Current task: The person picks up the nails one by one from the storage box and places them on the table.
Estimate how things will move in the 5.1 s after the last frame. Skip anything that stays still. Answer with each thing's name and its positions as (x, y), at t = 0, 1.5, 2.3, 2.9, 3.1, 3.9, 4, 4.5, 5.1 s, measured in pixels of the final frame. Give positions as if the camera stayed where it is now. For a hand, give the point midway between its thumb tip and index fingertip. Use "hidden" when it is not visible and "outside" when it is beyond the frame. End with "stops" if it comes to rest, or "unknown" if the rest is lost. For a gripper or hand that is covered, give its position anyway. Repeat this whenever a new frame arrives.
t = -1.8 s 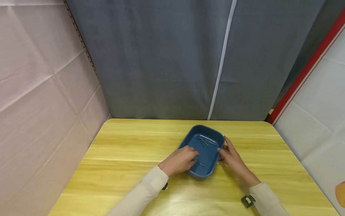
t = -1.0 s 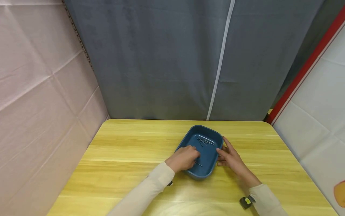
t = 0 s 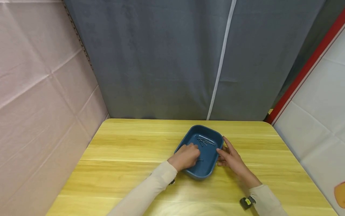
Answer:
thin metal nail: (199, 160) (188, 139) (179, 140) (178, 143) (177, 144) (175, 146) (175, 147) (174, 150) (175, 150)
left hand: (196, 159) (186, 144) (176, 144) (174, 147) (173, 148) (170, 152) (170, 152) (170, 152) (177, 141)

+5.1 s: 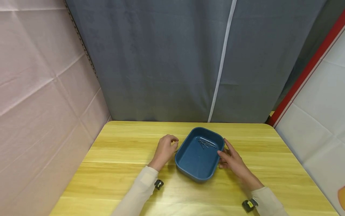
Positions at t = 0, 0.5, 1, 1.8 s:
left hand: (178, 143) (186, 142) (194, 145) (199, 147)

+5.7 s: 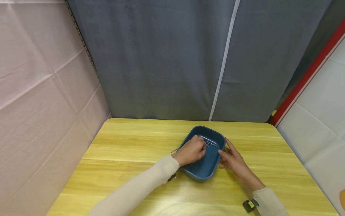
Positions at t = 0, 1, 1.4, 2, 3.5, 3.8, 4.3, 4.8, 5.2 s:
thin metal nail: hidden (205, 146) (197, 141) (181, 142) (174, 153) hidden hidden hidden hidden
left hand: (205, 151) (206, 147) (198, 141) (182, 137) (169, 152) (172, 155) (171, 156) (172, 156) (177, 149)

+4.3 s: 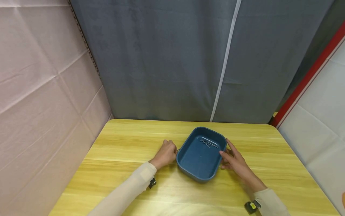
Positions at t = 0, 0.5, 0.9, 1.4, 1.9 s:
left hand: (173, 157) (173, 157) (178, 150) (189, 144) (198, 146)

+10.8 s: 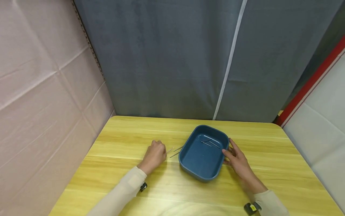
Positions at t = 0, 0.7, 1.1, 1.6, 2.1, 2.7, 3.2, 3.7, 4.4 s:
left hand: (163, 156) (162, 157) (167, 154) (178, 151) (189, 146) (199, 144) (203, 144) (204, 144) (205, 142)

